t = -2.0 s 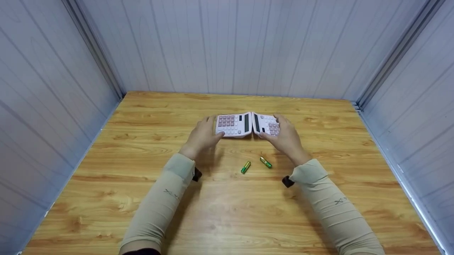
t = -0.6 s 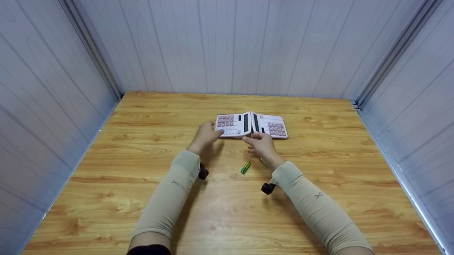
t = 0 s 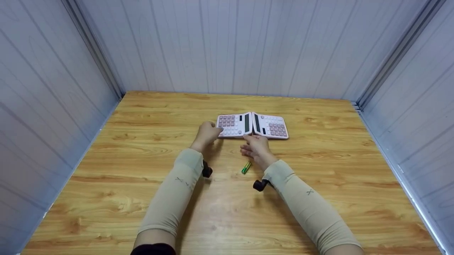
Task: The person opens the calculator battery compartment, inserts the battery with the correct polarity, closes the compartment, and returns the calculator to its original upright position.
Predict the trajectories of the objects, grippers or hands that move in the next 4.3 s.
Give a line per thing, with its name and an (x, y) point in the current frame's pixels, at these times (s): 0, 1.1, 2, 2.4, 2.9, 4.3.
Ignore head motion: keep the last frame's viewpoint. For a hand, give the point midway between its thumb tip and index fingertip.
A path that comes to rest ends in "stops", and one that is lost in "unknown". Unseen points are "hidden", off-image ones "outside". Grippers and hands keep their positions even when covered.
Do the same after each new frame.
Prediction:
pink and white calculator: (234, 125) (234, 126) (233, 122) (236, 120) (238, 118) (251, 124)
left hand: (217, 130) (216, 132) (211, 122) (217, 121) (218, 118) (231, 124)
right hand: (243, 135) (245, 130) (246, 127) (249, 126) (250, 125) (265, 119)

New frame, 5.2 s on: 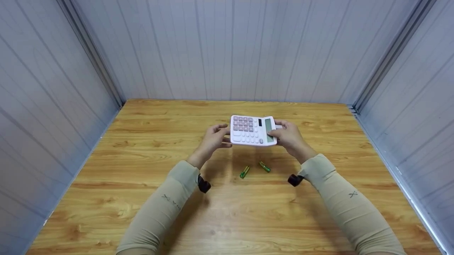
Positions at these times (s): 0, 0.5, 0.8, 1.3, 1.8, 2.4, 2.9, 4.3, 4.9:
pink and white calculator: (253, 131) (256, 134) (256, 139) (257, 144) (258, 143) (256, 142) (252, 137) stops
left hand: (227, 126) (233, 129) (237, 136) (241, 143) (244, 142) (246, 143) (244, 138) (239, 130) (240, 130)
right hand: (267, 126) (268, 129) (267, 132) (266, 136) (266, 133) (270, 121) (271, 127) (268, 128) (262, 128)

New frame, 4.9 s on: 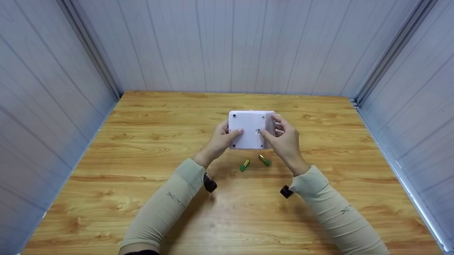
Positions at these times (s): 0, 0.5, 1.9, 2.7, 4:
small pale pink battery cover: (263, 128) (264, 128) (264, 129) (274, 124) (306, 125)
right hand: (264, 121) (261, 122) (258, 128) (271, 122) (302, 123)

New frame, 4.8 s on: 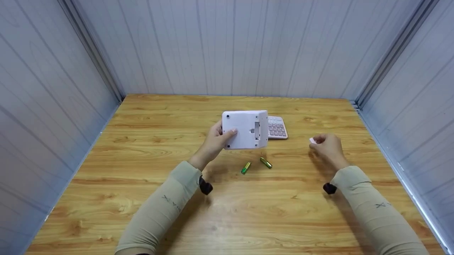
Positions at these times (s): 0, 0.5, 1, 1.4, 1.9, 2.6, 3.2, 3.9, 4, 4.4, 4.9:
pink and white calculator: (245, 130) (246, 131) (245, 130) (244, 130) (240, 130) (234, 129) (222, 130) (218, 131) stops
small pale pink battery cover: (314, 142) (315, 147) (314, 147) (315, 146) (316, 148) stops
green and gold battery: (266, 163) (266, 163) (266, 163) (266, 163) (266, 163) (266, 163) (266, 163) (267, 164) (266, 163) (267, 163) (266, 149)
left hand: (234, 123) (234, 124) (233, 124) (233, 123) (230, 123) (223, 124) (212, 125) (207, 126) stops
right hand: (308, 141) (310, 147) (311, 147) (312, 146) (301, 141) (278, 143) (266, 150) (262, 160) (262, 161) (262, 161) (262, 149)

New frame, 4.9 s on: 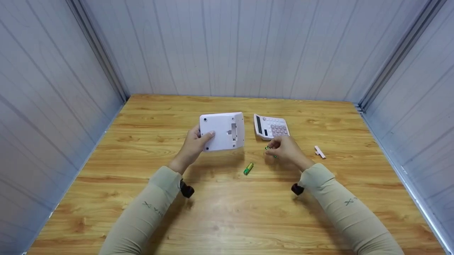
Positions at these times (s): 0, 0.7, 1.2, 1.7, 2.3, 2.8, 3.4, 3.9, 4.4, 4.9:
pink and white calculator: (222, 132) (231, 131) (239, 132) (245, 133) (248, 134) stops
green and gold battery: (269, 149) (271, 136) (266, 137) (264, 135) (261, 137) stops
left hand: (211, 126) (220, 125) (228, 126) (234, 128) (237, 128) stops
right hand: (265, 150) (267, 138) (262, 136) (262, 131) (259, 132) (261, 130) (264, 127) (263, 128) (268, 127) (284, 125)

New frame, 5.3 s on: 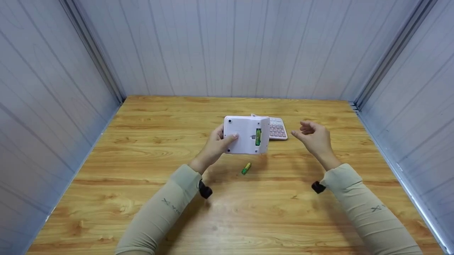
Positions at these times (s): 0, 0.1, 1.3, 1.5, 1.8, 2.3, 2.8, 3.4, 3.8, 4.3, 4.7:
small pale pink battery cover: (317, 151) (317, 151) (317, 151) (317, 151) (315, 148) (314, 148) (314, 146) (307, 139) (301, 138) (291, 137) (284, 134)
right hand: (294, 126) (295, 126) (310, 140) (310, 143) (309, 148) (310, 149) (309, 147) (302, 139) (296, 138) (287, 136) (280, 134)

